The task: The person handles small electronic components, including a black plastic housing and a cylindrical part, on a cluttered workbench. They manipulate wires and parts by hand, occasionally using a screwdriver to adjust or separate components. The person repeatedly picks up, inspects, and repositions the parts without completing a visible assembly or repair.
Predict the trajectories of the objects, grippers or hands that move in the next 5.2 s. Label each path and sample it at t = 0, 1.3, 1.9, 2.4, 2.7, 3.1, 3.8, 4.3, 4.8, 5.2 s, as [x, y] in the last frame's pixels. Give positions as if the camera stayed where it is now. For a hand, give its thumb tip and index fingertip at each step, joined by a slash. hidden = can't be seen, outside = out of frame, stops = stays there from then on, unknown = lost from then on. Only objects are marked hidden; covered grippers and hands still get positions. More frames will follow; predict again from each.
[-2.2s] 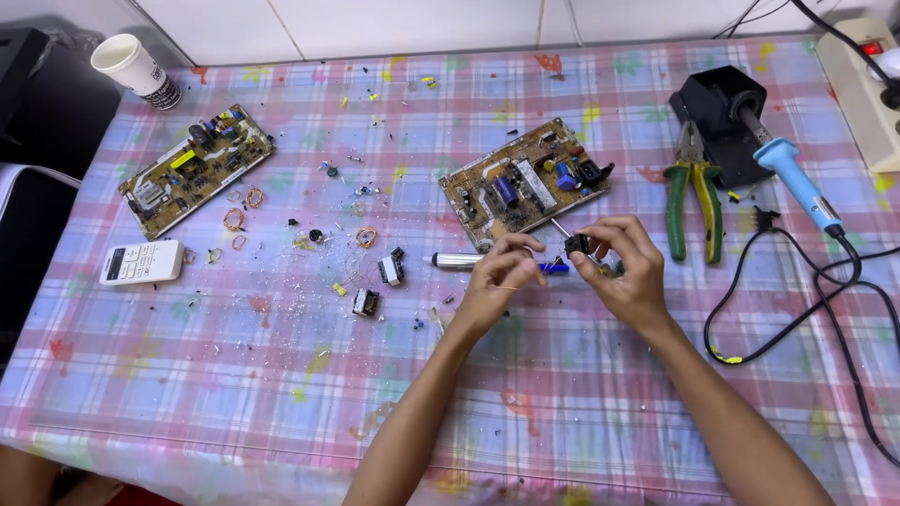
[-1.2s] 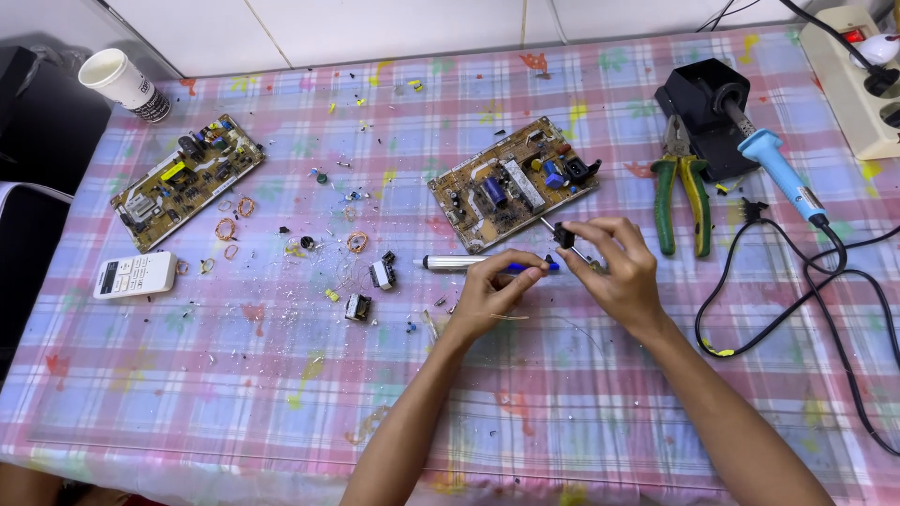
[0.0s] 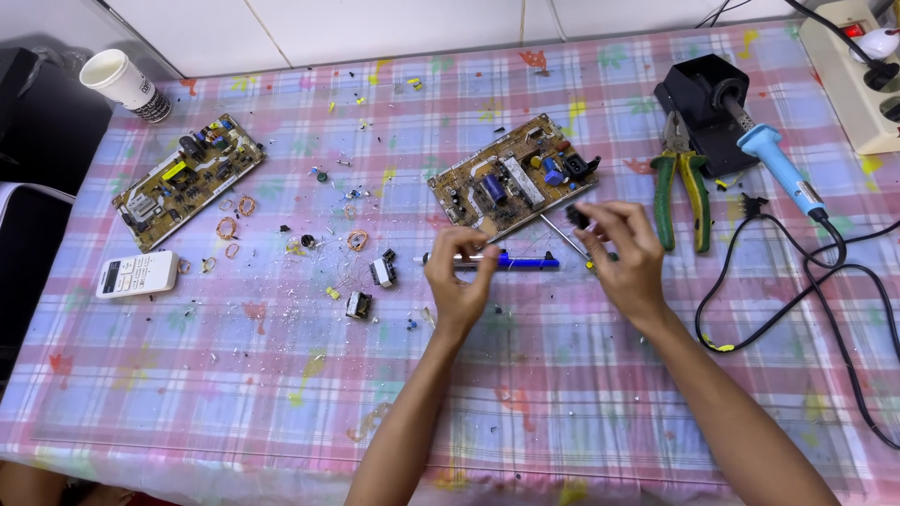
small black transformer bobbin with copper wire: [578, 216] [593, 212] [590, 220] [592, 211] [568, 229] [534, 256] [533, 256] [520, 243] [531, 254] [528, 249]
left hand: [497, 242]/[487, 239] [403, 226]/[387, 227] [476, 239]/[486, 230] [490, 242]/[489, 218] [521, 252]/[515, 222] [533, 263]/[533, 239] [534, 266]/[535, 242] [523, 253]/[511, 231] [543, 266]/[529, 243] [537, 261]/[523, 239]
right hand: [579, 225]/[582, 203] [587, 218]/[601, 198] [591, 223]/[597, 204] [603, 217]/[595, 191] [579, 233]/[583, 198] [547, 260]/[547, 241] [544, 266]/[542, 260] [562, 246]/[546, 233] [546, 256]/[544, 251] [557, 243]/[554, 242]

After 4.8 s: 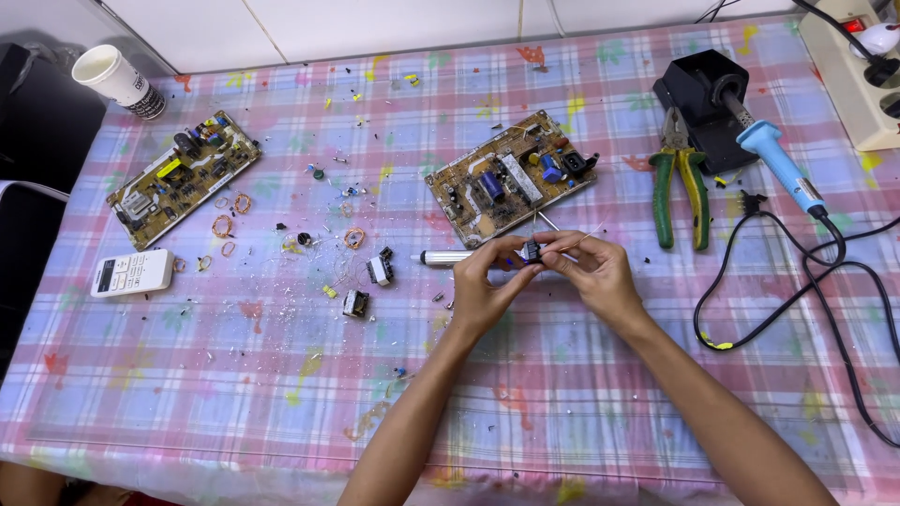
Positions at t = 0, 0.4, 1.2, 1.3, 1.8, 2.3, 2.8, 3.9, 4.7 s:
small black transformer bobbin with copper wire: [530, 252] [527, 247] [529, 252] [526, 251] [529, 254] [537, 257] [534, 256] [553, 237] [554, 236]
left hand: [542, 264]/[528, 241] [536, 258]/[522, 237] [531, 258]/[528, 238] [529, 257]/[526, 237] [530, 260]/[525, 241] [535, 265]/[535, 246] [533, 261]/[531, 246] [519, 248]/[518, 247] [522, 256]/[499, 242]
right hand: [545, 253]/[544, 249] [557, 241]/[553, 240] [540, 258]/[543, 254] [542, 255]/[540, 246] [545, 254]/[544, 251] [563, 241]/[564, 233] [557, 244]/[558, 240] [544, 251]/[554, 217] [547, 249]/[565, 207]

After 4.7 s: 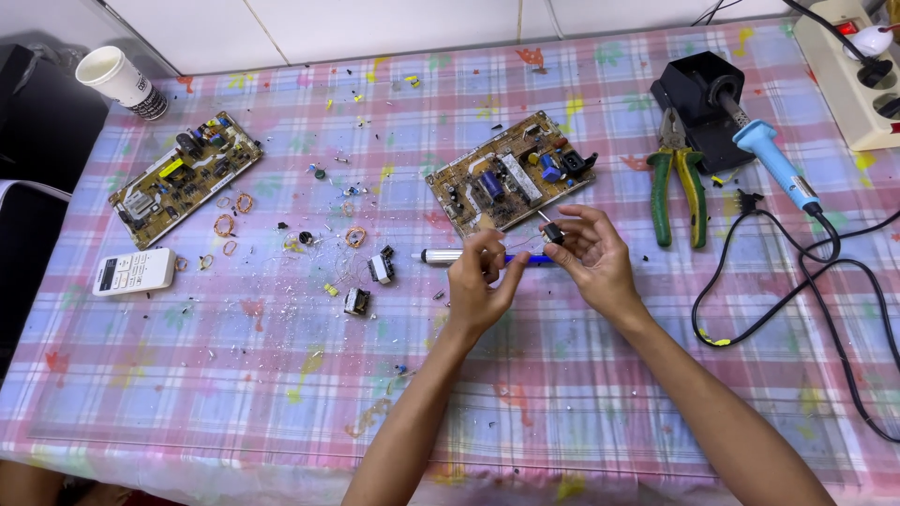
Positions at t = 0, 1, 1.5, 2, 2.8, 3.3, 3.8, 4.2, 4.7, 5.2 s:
small black transformer bobbin with copper wire: [553, 233] [591, 208] [605, 202] [608, 200] [620, 199] [634, 192] [609, 195] [538, 242] [525, 244] [518, 246]
left hand: [521, 254]/[499, 240] [458, 226]/[455, 231] [431, 212]/[427, 214] [429, 240]/[420, 226] [476, 231]/[485, 225] [382, 235]/[371, 208] [462, 231]/[466, 214] [539, 258]/[541, 229] [532, 256]/[526, 243] [524, 251]/[520, 238]
right hand: [546, 247]/[563, 205] [584, 220]/[606, 183] [597, 209]/[613, 184] [596, 208]/[616, 185] [612, 205]/[625, 187] [639, 198]/[646, 179] [620, 206]/[625, 183] [553, 245]/[553, 220] [543, 259]/[542, 230] [551, 247]/[548, 242]

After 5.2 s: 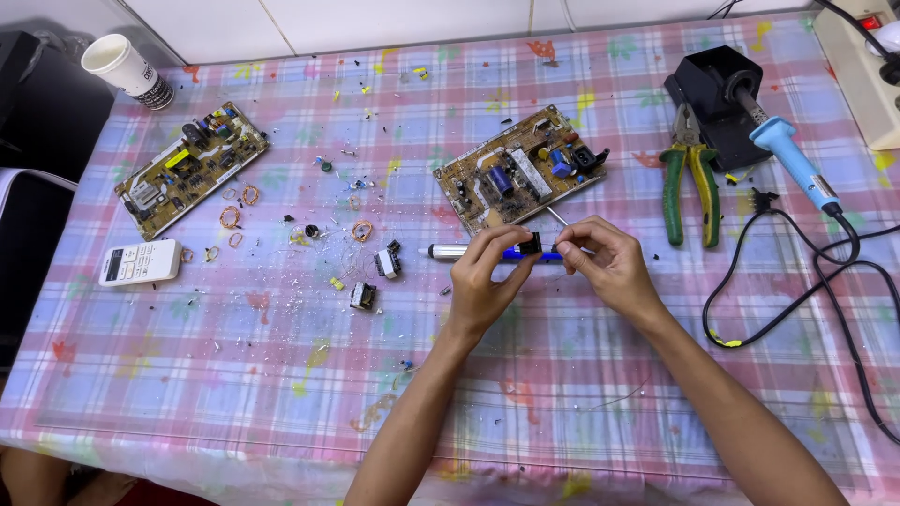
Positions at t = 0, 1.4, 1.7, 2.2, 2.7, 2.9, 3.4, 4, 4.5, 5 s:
small black transformer bobbin with copper wire: [529, 243] [544, 249] [548, 249] [556, 237] [566, 224] [550, 239] [576, 215] [552, 235] [572, 217] [579, 213]
left hand: [534, 248]/[531, 235] [544, 258]/[543, 248] [538, 254]/[541, 253] [538, 256]/[541, 259] [558, 278]/[545, 276] [557, 267]/[537, 269] [549, 267]/[523, 281] [550, 263]/[543, 257] [517, 239]/[514, 239] [480, 225]/[468, 216]
right hand: [562, 244]/[558, 238] [548, 260]/[547, 233] [549, 257]/[548, 234] [560, 243]/[561, 223] [568, 231]/[574, 211] [555, 246]/[554, 228] [579, 225]/[585, 206] [561, 238]/[554, 229] [576, 225]/[582, 209] [582, 223]/[584, 206]

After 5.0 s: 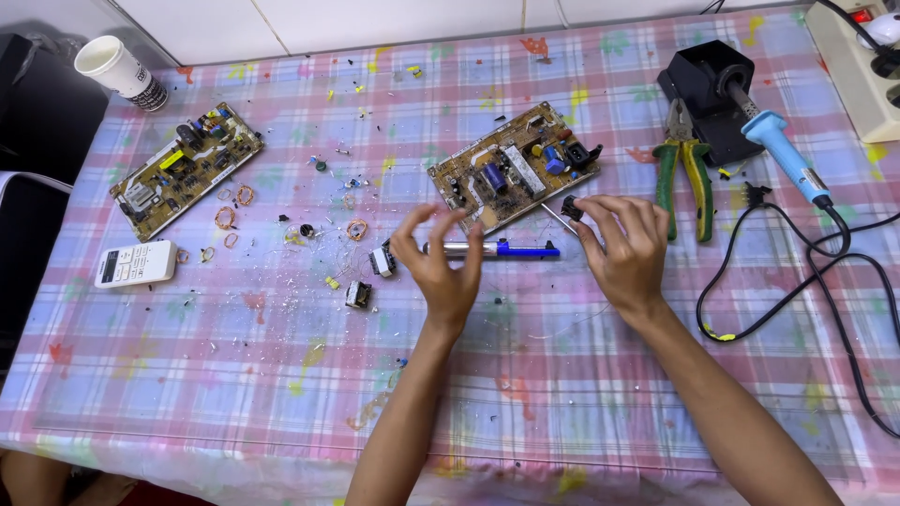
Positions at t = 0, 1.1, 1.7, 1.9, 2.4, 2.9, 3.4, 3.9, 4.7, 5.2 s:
small black transformer bobbin with copper wire: [572, 208] [541, 232] [538, 228] [540, 226] [538, 232] [519, 230] [536, 244] [526, 236] [505, 208] [534, 113]
left hand: [474, 221]/[461, 212] [497, 233]/[507, 236] [480, 229]/[493, 225] [485, 229]/[496, 225] [551, 254]/[525, 219] [518, 238]/[527, 225] [543, 264]/[536, 233] [504, 236]/[530, 230] [486, 214]/[504, 196] [526, 131]/[526, 97]
right hand: [575, 218]/[577, 201] [550, 240]/[556, 216] [556, 237]/[555, 233] [554, 235]/[549, 231] [553, 236]/[552, 230] [561, 232]/[559, 231] [564, 230]/[563, 226] [577, 221]/[573, 225] [546, 184]/[537, 176] [545, 124]/[534, 85]

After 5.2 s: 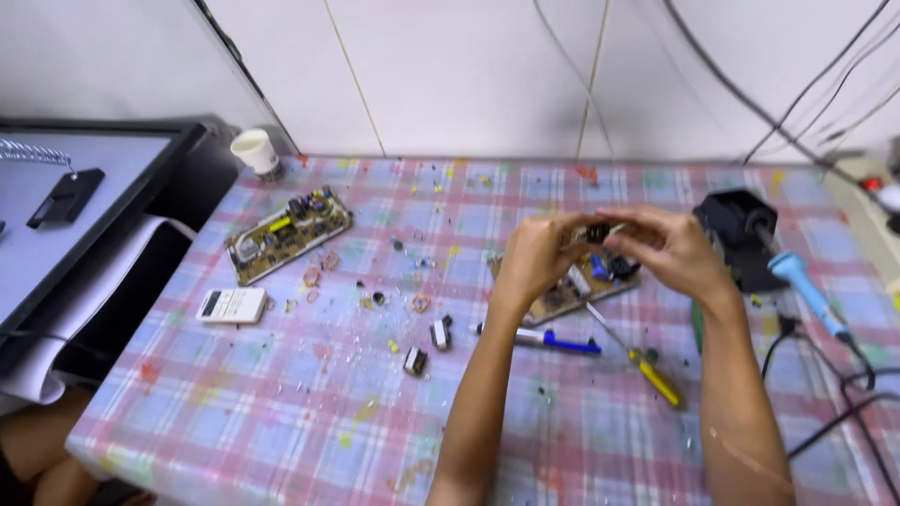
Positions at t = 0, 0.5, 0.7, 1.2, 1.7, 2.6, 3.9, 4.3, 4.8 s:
small black transformer bobbin with copper wire: [598, 232] [623, 220] [644, 214] [622, 220] [671, 183] [614, 212] [603, 223] [598, 222] [589, 214]
left hand: [590, 245]/[593, 220] [563, 210]/[567, 205] [499, 190]/[496, 197] [619, 246]/[610, 226] [435, 177]/[438, 188] [603, 227]/[622, 193] [610, 233]/[614, 206] [607, 231]/[608, 207] [597, 228]/[604, 203]
right hand: [607, 242]/[600, 212] [624, 230]/[626, 205] [644, 227]/[649, 201] [626, 231]/[625, 206] [671, 190]/[681, 176] [615, 224]/[625, 188] [612, 228]/[612, 220] [612, 226]/[609, 217] [616, 218]/[620, 211]

